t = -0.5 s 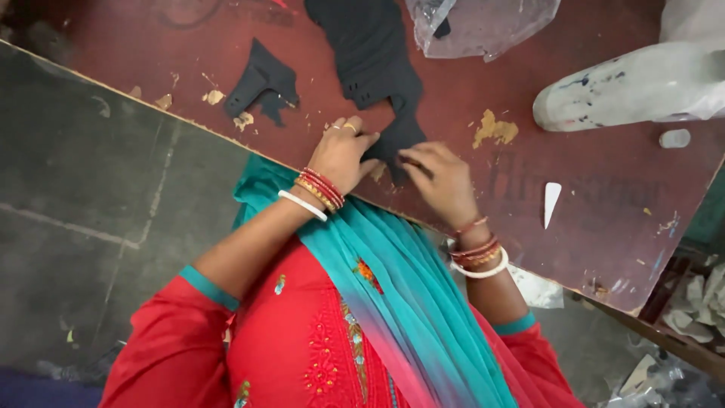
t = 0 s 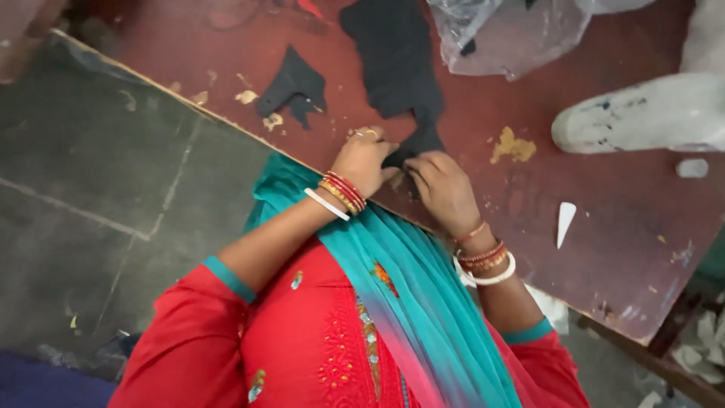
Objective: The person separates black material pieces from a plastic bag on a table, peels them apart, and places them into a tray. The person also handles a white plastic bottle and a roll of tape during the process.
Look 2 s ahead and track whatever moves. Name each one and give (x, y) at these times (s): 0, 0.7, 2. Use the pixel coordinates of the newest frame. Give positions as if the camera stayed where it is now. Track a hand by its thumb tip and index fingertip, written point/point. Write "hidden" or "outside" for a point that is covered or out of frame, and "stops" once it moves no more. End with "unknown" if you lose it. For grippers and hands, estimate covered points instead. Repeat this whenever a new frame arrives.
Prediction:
left hand: (394, 172)/(395, 146) (395, 161)/(385, 134) (385, 159)/(377, 132)
right hand: (412, 173)/(408, 163) (448, 155)/(449, 146) (432, 157)/(430, 146)

